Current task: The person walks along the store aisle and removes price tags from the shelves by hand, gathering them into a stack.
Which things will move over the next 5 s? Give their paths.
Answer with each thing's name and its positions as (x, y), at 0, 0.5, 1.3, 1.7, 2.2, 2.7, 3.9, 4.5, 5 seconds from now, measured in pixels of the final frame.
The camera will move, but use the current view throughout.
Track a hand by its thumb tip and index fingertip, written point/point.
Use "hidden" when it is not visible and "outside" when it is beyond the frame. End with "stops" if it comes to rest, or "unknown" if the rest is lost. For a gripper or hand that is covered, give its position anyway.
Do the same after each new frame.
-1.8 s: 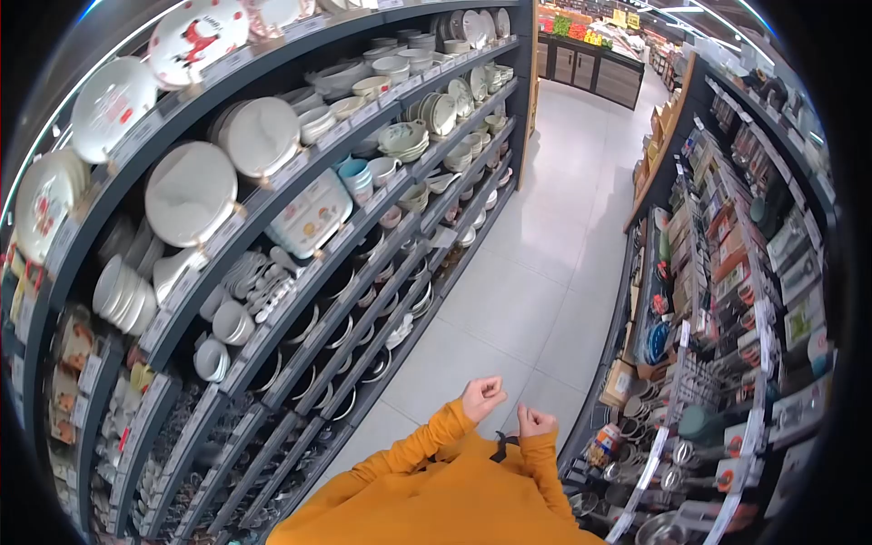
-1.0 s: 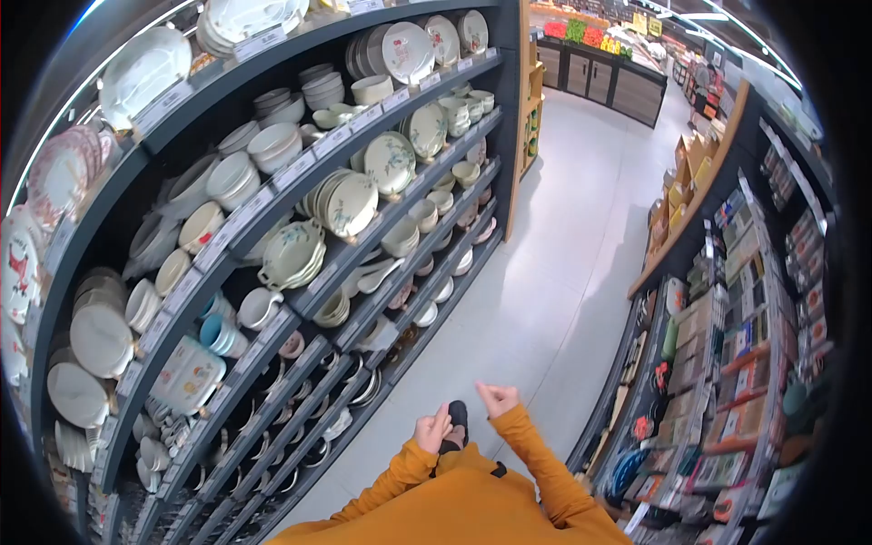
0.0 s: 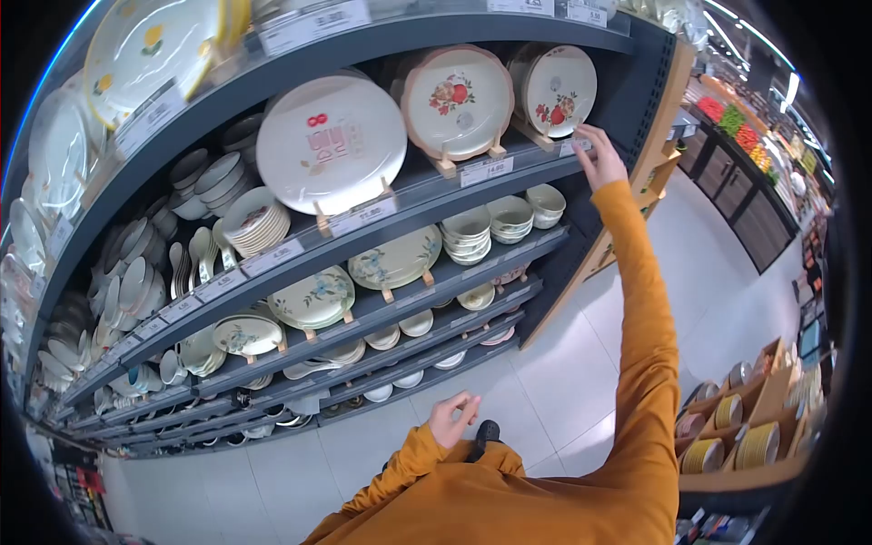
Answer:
stack of white price tags: hidden hidden (504, 347) (488, 351) (513, 341) (489, 357) (488, 366) (478, 389) (454, 391)
white price tag: (574, 146) (570, 129) (506, 346) (489, 350) hidden hidden hidden hidden hidden
white 13.50 price tag: hidden hidden hidden (518, 271) (520, 334) (489, 357) hidden hidden hidden
white price tag: hidden hidden hidden hidden hidden (533, 249) (488, 366) hidden hidden
white 14.90 price tag: (486, 170) (486, 170) (486, 170) (486, 170) (486, 170) (486, 170) (478, 330) (475, 392) hidden
white price tag: hidden hidden hidden hidden hidden hidden (497, 259) (484, 258) (462, 380)
left hand: (476, 401)/(471, 417) (518, 337)/(525, 351) (497, 331)/(499, 320) (481, 333)/(488, 329) (512, 329)/(516, 325) (478, 343)/(488, 334) (474, 346)/(474, 334) (470, 369)/(466, 362) (450, 375)/(447, 364)
right hand: (576, 146)/(578, 132) (580, 128)/(576, 120) (533, 249)/(531, 241) (532, 272)/(529, 273) (541, 265)/(541, 264) (539, 241)/(538, 240) (503, 323)/(500, 323) (492, 257)/(495, 254) (446, 317)/(448, 319)

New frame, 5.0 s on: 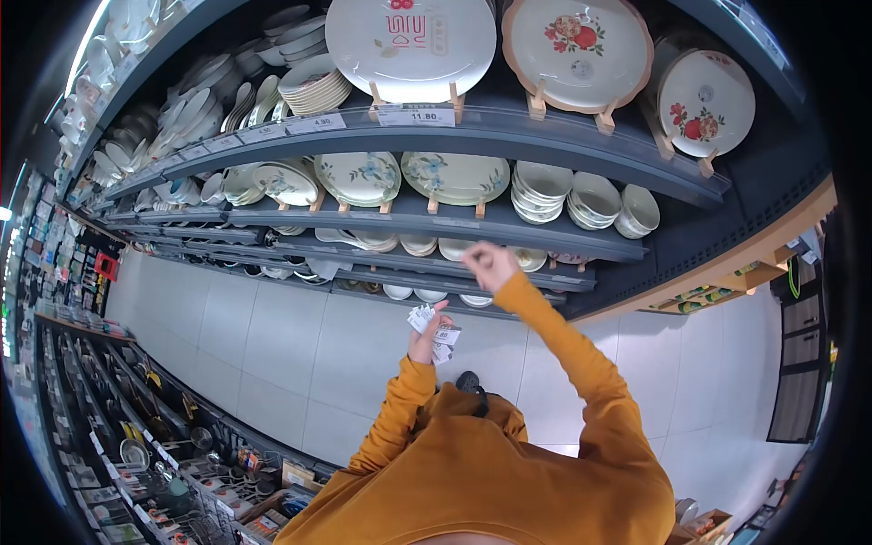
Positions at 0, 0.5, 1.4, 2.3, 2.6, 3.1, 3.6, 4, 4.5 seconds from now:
stack of white price tags: (433, 332) (423, 331) (407, 352) (269, 359) (254, 368) (257, 333) (280, 355) (268, 344) (258, 330)
white price tag: (451, 223) (441, 228) (408, 351) hidden hidden hidden hidden hidden hidden
white 11.80 price tag: (416, 117) (416, 117) (411, 101) (278, 359) hidden hidden hidden hidden hidden
white 4.90 price tag: (315, 124) (315, 124) (315, 124) (315, 124) (312, 121) (268, 329) (291, 355) (279, 343) hidden
white price tag: hidden hidden hidden hidden hidden (322, 223) (322, 223) (329, 221) (219, 311)
left hand: (438, 316)/(444, 304) (415, 306)/(428, 301) (410, 346)/(399, 320) (271, 352)/(281, 327) (251, 354)/(273, 344) (252, 314)/(266, 303) (280, 338)/(292, 323) (266, 323)/(281, 319) (253, 309)/(270, 308)
right hand: (464, 259)/(467, 262) (459, 237)/(461, 239) (433, 98)/(436, 101) (243, 171)/(251, 152) (284, 126)/(290, 115) (254, 323)/(260, 320) (356, 218)/(360, 210) (368, 218)/(373, 214) (252, 312)/(258, 307)

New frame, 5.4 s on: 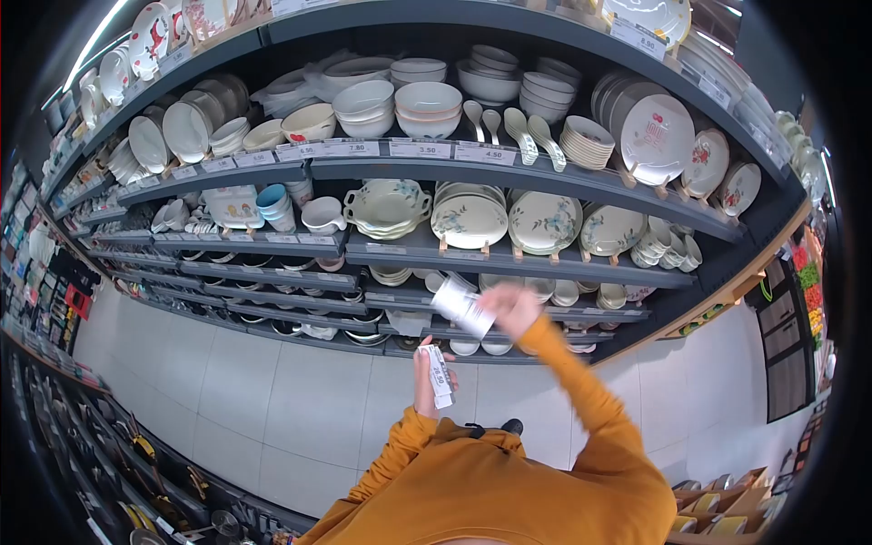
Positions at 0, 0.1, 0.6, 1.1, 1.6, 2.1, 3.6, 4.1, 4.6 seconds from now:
stack of white price tags: (437, 376) (435, 372) (438, 385) (427, 369) (447, 376) (449, 360) (301, 343) (311, 330) (331, 326)
white 4.50 price tag: (463, 308) (434, 359) (438, 385) hidden hidden hidden hidden hidden hidden
white 4.50 price tag: (484, 154) (484, 154) (484, 153) (428, 358) (445, 379) hidden hidden hidden hidden
white price tag: (463, 255) (463, 255) (463, 255) (463, 255) (465, 248) (458, 340) hidden hidden hidden
white 3.50 price tag: (420, 149) (420, 149) (420, 149) (420, 149) (420, 149) (420, 149) (275, 327) hidden hidden
white price tag: (386, 249) (386, 249) (386, 249) (386, 249) (386, 249) hidden (384, 248) (324, 314) (336, 332)
left hand: (424, 351)/(432, 340) (428, 352)/(431, 337) (445, 373)/(439, 347) (425, 352)/(429, 341) (445, 357)/(439, 346) (442, 340)/(444, 331) (305, 329)/(305, 311) (313, 306)/(321, 306) (331, 304)/(334, 294)
right hand: (483, 307)/(480, 306) (450, 355)/(450, 357) (503, 152)/(510, 144) (445, 362)/(446, 364) (474, 256)/(477, 255) (470, 346)/(473, 348) (391, 244)/(400, 246) (329, 316)/(333, 319) (356, 142)/(364, 142)

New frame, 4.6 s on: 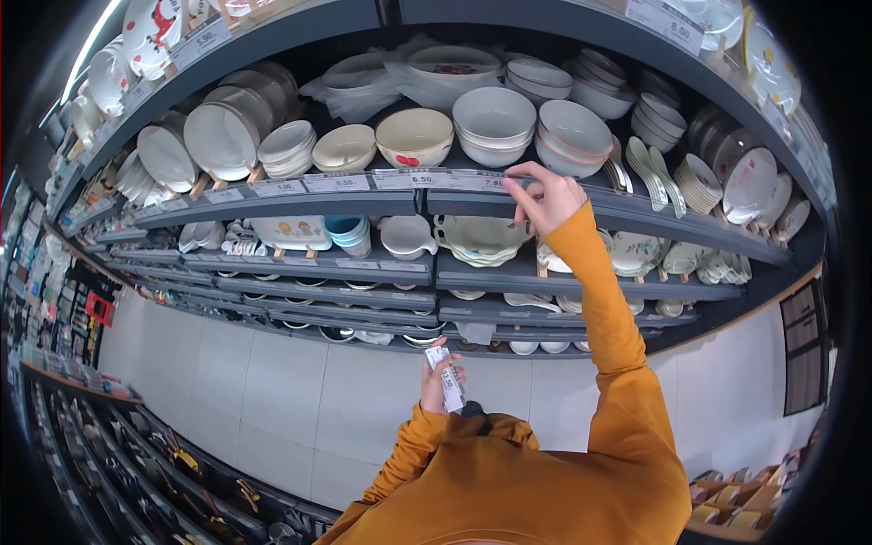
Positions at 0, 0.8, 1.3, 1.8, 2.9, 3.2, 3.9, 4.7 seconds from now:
stack of white price tags: (446, 379) (449, 393) (440, 400) (392, 374) (315, 354) (324, 347) (306, 349) (317, 339)
white 7.80 price tag: (484, 181) (447, 388) hidden hidden hidden hidden hidden hidden
white 6.50 price tag: (411, 178) (411, 178) (425, 184) (393, 360) hidden hidden hidden hidden
white price tag: (403, 266) (403, 266) (403, 266) (403, 266) (394, 264) (331, 323) (309, 349) hidden
white price tag: (356, 263) (356, 263) (356, 263) (356, 263) (356, 263) (356, 263) (353, 263) (327, 337)
left hand: (446, 356)/(443, 340) (444, 370)/(433, 354) (410, 379)/(422, 361) (380, 354)/(383, 338) (313, 332)/(328, 327) (323, 323)/(336, 321) (302, 327)/(313, 320) (315, 325)/(325, 312)
right hand: (510, 185)/(513, 182) (475, 220)/(476, 195) (463, 201)/(463, 203) (406, 323)/(414, 324) (406, 263)/(415, 265) (343, 335)/(348, 335) (357, 263)/(366, 261) (347, 186)/(361, 173)

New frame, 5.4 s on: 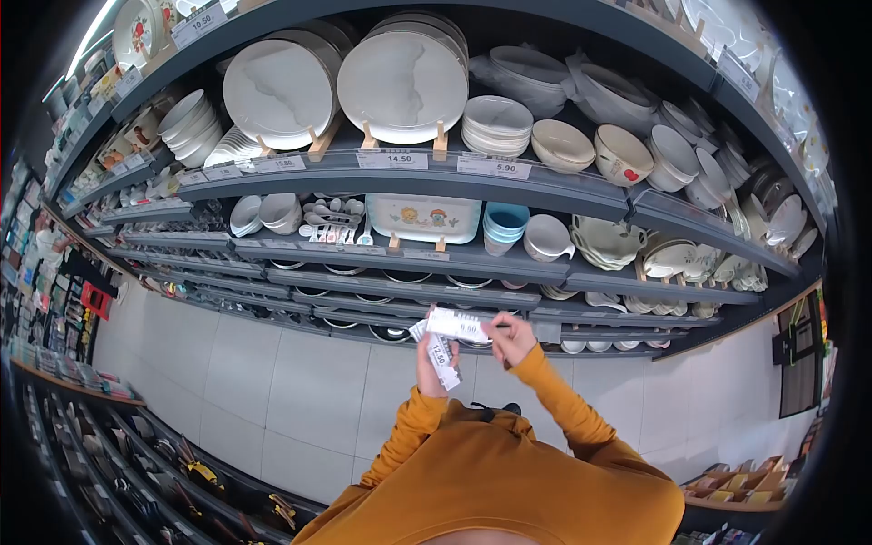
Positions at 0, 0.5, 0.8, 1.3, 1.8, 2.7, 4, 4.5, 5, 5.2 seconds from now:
stack of white price tags: (439, 357) (404, 364) (410, 380) (412, 387) (421, 433) (364, 389) (315, 363) (300, 356) (300, 354) (298, 364)
white 6.50 price tag: (459, 324) (404, 364) (412, 379) hidden hidden hidden hidden hidden hidden hidden
white 5.90 price tag: (493, 168) (493, 168) (493, 166) (427, 344) (421, 430) hidden hidden hidden hidden hidden
white price tag: (425, 255) (425, 255) (425, 255) (425, 255) (424, 253) (370, 381) hidden hidden hidden hidden
white 14.50 price tag: (392, 159) (392, 159) (392, 159) (392, 159) (392, 159) (392, 159) (300, 352) (278, 351) hidden hidden
white price tag: hidden hidden hidden hidden hidden hidden (321, 254) (320, 273) (294, 339) (297, 354)
left hand: (422, 330)/(431, 311) (407, 346)/(410, 331) (396, 350)/(420, 346) (402, 364)/(416, 361) (422, 417)/(405, 400) (365, 376)/(369, 362) (308, 344)/(320, 341) (285, 334)/(298, 324) (288, 338)/(305, 339) (292, 346)/(302, 336)
right hand: (483, 328)/(489, 333) (501, 214)/(513, 192) (521, 167)/(524, 165) (451, 348)/(451, 345) (447, 263)/(454, 253) (388, 239)/(397, 218) (316, 292)/(326, 291) (335, 278)/(336, 276) (305, 352)/(313, 343) (295, 340)/(301, 331)

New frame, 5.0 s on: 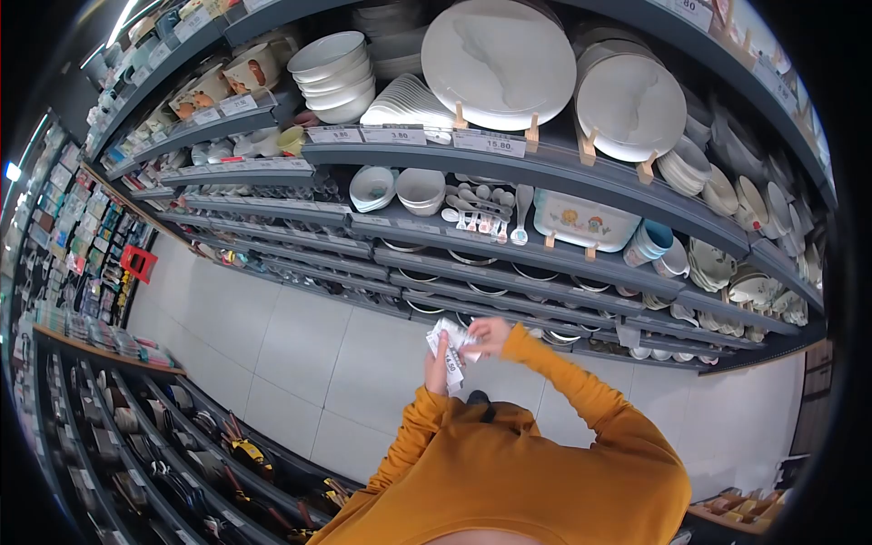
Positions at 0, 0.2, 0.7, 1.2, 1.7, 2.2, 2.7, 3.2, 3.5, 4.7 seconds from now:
stack of white price tags: (451, 353) (448, 363) (460, 371) (447, 367) (442, 382) (432, 366) (399, 358) (342, 315) (337, 321) (350, 359)
white 15.80 price tag: (489, 143) (489, 143) (497, 127) (448, 352) (442, 382) hidden hidden hidden hidden hidden
white price tag: hidden hidden hidden (466, 237) (463, 235) (438, 371) hidden hidden hidden hidden
white price tag: hidden (417, 228) (417, 228) (417, 228) (417, 228) (417, 228) (408, 224) (340, 308) (332, 319) hidden
white 3.80 price tag: (394, 135) (394, 135) (394, 135) (394, 135) (394, 135) (394, 135) (394, 135) (394, 135) (394, 135) (345, 351)
left hand: (440, 335)/(455, 336) (445, 344)/(451, 332) (455, 348)/(467, 336) (436, 345)/(444, 329) (445, 369)/(433, 347) (428, 346)/(429, 335) (390, 330)/(398, 326) (342, 292)/(353, 282) (340, 297)/(354, 291) (355, 353)/(357, 333)
right hand: (465, 352)/(470, 342) (472, 342)/(476, 331) (527, 130)/(528, 136) (463, 356)/(471, 361) (476, 233)/(482, 231) (444, 370)/(451, 375) (424, 228)/(428, 222) (354, 313)/(357, 310) (352, 170)/(358, 152) (367, 363)/(372, 354)

